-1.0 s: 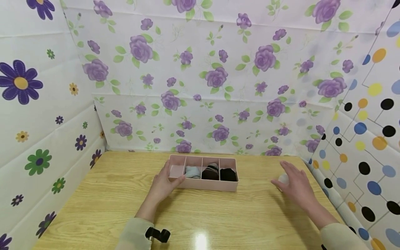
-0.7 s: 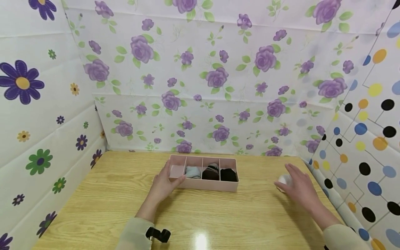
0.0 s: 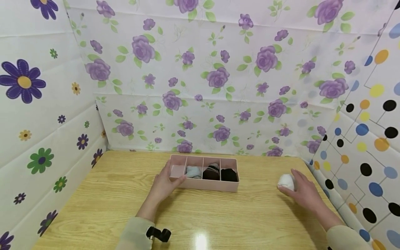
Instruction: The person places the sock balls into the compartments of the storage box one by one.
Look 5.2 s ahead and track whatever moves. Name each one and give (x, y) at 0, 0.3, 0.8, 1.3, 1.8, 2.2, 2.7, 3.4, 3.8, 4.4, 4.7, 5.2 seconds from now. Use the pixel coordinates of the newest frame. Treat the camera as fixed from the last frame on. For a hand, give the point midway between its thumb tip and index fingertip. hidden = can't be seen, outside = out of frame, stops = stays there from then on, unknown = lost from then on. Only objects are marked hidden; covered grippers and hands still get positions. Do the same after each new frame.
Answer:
white sock ball: (286, 183) (286, 183) (286, 183) (286, 183) (286, 183) (286, 183) (284, 182) (270, 174) (261, 172) (251, 167) (243, 166) (231, 164)
right hand: (281, 176) (281, 177) (281, 177) (281, 178) (281, 180) (281, 180) (278, 179) (264, 172) (256, 169) (246, 166) (238, 164) (227, 162)

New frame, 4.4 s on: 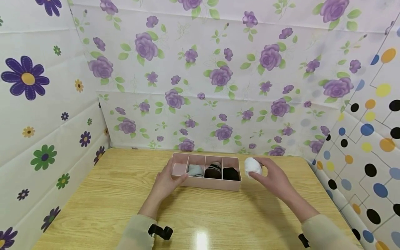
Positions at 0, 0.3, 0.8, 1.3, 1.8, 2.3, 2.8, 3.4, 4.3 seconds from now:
white sock ball: (253, 167) (245, 165) (234, 163) (219, 161) (206, 162) (196, 162) (189, 162) (183, 162) (178, 168)
right hand: (248, 165) (241, 163) (229, 161) (214, 160) (202, 160) (192, 160) (185, 159) (179, 159) (176, 160)

